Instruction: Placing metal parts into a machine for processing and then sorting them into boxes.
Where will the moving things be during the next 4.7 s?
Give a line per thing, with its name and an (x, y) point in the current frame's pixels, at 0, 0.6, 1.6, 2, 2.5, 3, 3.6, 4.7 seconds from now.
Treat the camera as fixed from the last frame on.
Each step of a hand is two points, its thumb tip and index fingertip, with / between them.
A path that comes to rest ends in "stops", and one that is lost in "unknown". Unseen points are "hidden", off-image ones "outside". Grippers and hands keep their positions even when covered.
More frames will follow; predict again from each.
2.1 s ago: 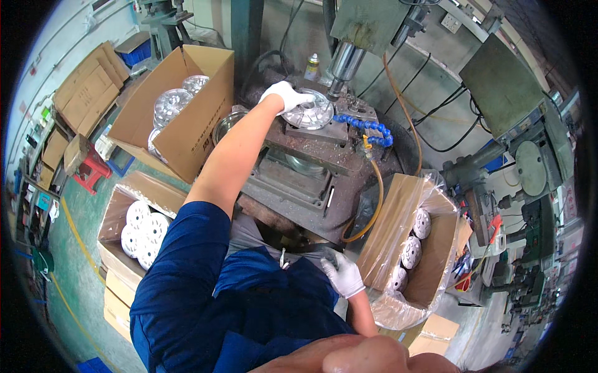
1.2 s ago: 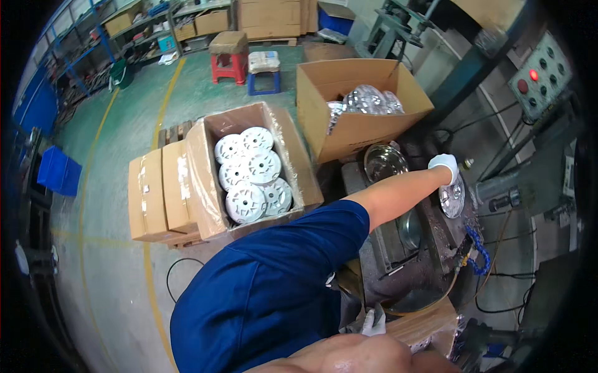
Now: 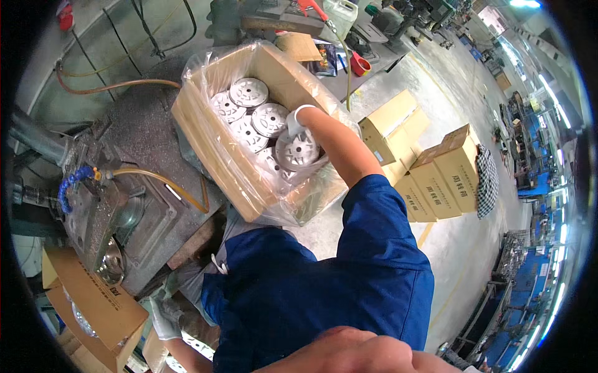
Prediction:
round silver metal disc: (298, 149) (289, 159) stops
round silver metal disc: hidden hidden (190, 350) (186, 365) (153, 309) (129, 267) (78, 202) (80, 203)
left hand: (149, 298)/(160, 291) (154, 325)/(159, 318) (192, 351)/(195, 362) (185, 364)/(182, 360) (154, 326)/(134, 313) (122, 260)/(106, 259) (69, 199)/(69, 214) (71, 200)/(74, 216)
right hand: (292, 139)/(292, 135) (284, 162)/(284, 140) (200, 221)/(206, 207) (198, 237)/(204, 221) (157, 269)/(155, 278) (149, 260)/(124, 222) (219, 249)/(208, 237) (218, 239)/(209, 226)

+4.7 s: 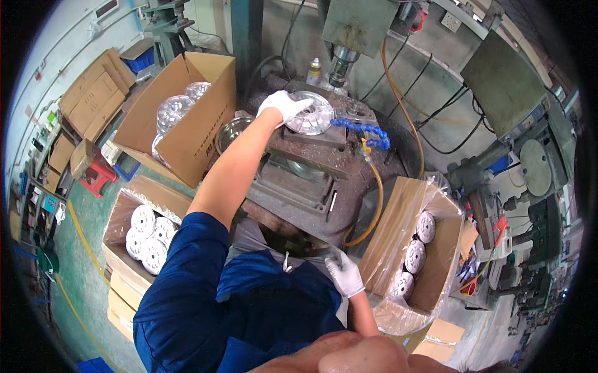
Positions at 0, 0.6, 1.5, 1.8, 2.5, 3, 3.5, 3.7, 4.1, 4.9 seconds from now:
round silver metal disc: (308, 113) (303, 113) (304, 114) (306, 114) (309, 112) (310, 114) (310, 114) (309, 114) (309, 114) (242, 123)
left hand: (310, 103)/(285, 102) (305, 102)/(281, 102) (305, 104)/(281, 102) (309, 104)/(287, 101) (311, 103)/(288, 101) (310, 103)/(288, 102) (309, 103)/(288, 101) (309, 103)/(288, 101) (309, 102)/(288, 101) (243, 129)/(244, 126)

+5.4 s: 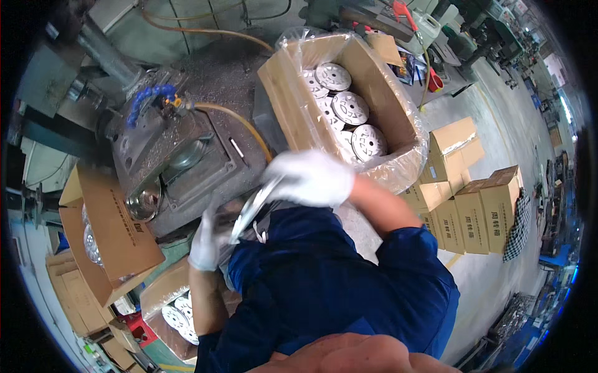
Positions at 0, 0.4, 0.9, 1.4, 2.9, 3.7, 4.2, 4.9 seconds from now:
round silver metal disc: (254, 209) (325, 80) (313, 81) hidden hidden hidden hidden hidden
round silver metal disc: hidden hidden hidden hidden (182, 258) (139, 177) (135, 143) (139, 132)
left hand: (202, 218)/(221, 212) (161, 250)/(175, 245) (154, 301)/(163, 295) (156, 311)/(162, 305) (173, 289)/(165, 279) (128, 173)/(118, 175) (127, 133)/(113, 150) (130, 124)/(124, 146)
right hand: (278, 191)/(275, 175) (336, 75)/(341, 77) (323, 82)/(327, 82) (336, 87)/(338, 84) (184, 230)/(192, 252) (224, 196)/(213, 180) (273, 203)/(264, 194) (271, 204)/(262, 191)

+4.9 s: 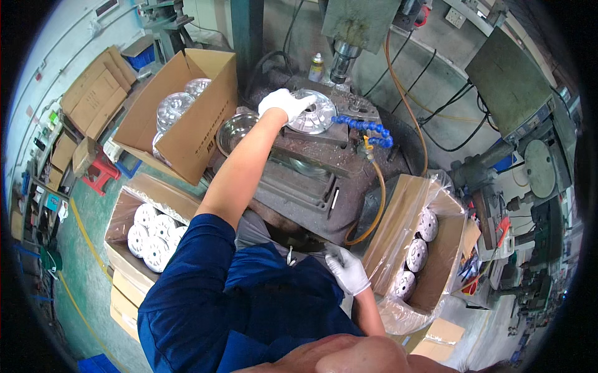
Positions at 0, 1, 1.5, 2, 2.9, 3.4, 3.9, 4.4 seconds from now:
round silver metal disc: (309, 112) (310, 109) (311, 110) (311, 110) (310, 109) (273, 99) (289, 244) (428, 245)
left hand: (315, 101)/(285, 101) (314, 99)/(289, 97) (314, 100)/(288, 96) (313, 100)/(289, 96) (314, 99)/(289, 93) (262, 84)/(255, 89) (292, 213)/(301, 230) (241, 192)/(251, 202)
right hand: (327, 259)/(329, 246) (318, 263)/(322, 248) (314, 261)/(318, 244) (317, 262)/(321, 245) (321, 266)/(326, 249) (325, 268)/(330, 252) (309, 249)/(318, 228) (437, 246)/(437, 246)

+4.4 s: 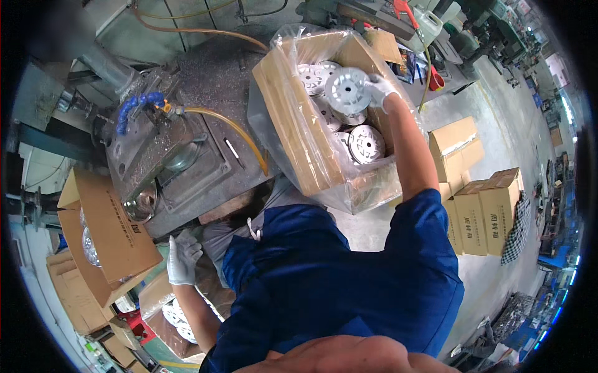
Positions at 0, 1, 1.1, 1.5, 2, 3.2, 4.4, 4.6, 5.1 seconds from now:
round silver metal disc: hidden hidden hidden (229, 310) (231, 309) (193, 201) (132, 133) stops
left hand: (168, 237)/(186, 231) (157, 288)/(166, 281) (168, 301)/(161, 294) (180, 326)/(184, 326) (211, 312)/(208, 319) (168, 236)/(155, 221) (120, 129)/(112, 152) (123, 128)/(117, 151) (123, 126)/(117, 140)
right hand: (357, 83)/(359, 82) (343, 108)/(345, 103) (358, 111)/(350, 103) (312, 77)/(305, 66) (266, 146)/(262, 130) (203, 201)/(191, 167) (267, 207)/(262, 197) (272, 208)/(267, 195) (274, 215)/(269, 201)

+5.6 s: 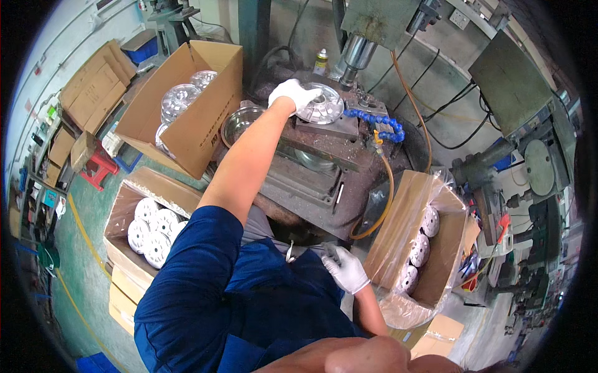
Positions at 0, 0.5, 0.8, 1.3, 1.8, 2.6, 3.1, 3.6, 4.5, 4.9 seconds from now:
round silver metal disc: (319, 104) (320, 104) (319, 104) (319, 103) (319, 102) (223, 150) (355, 262) (397, 280) hidden hidden
left hand: (321, 94)/(297, 91) (321, 94)/(296, 89) (321, 94)/(297, 90) (320, 94)/(296, 88) (320, 88)/(296, 87) (244, 149)/(245, 136) (288, 215)/(293, 225) (228, 185)/(239, 195) (139, 223)/(137, 214) (158, 234)/(143, 232)
right hand: (323, 259)/(327, 244) (322, 255)/(325, 239) (320, 258)/(324, 242) (322, 259)/(326, 243) (327, 262)/(331, 246) (327, 263)/(334, 244) (377, 266)/(381, 251) (397, 270)/(401, 265) (415, 271)/(418, 272) (406, 236)/(404, 227)

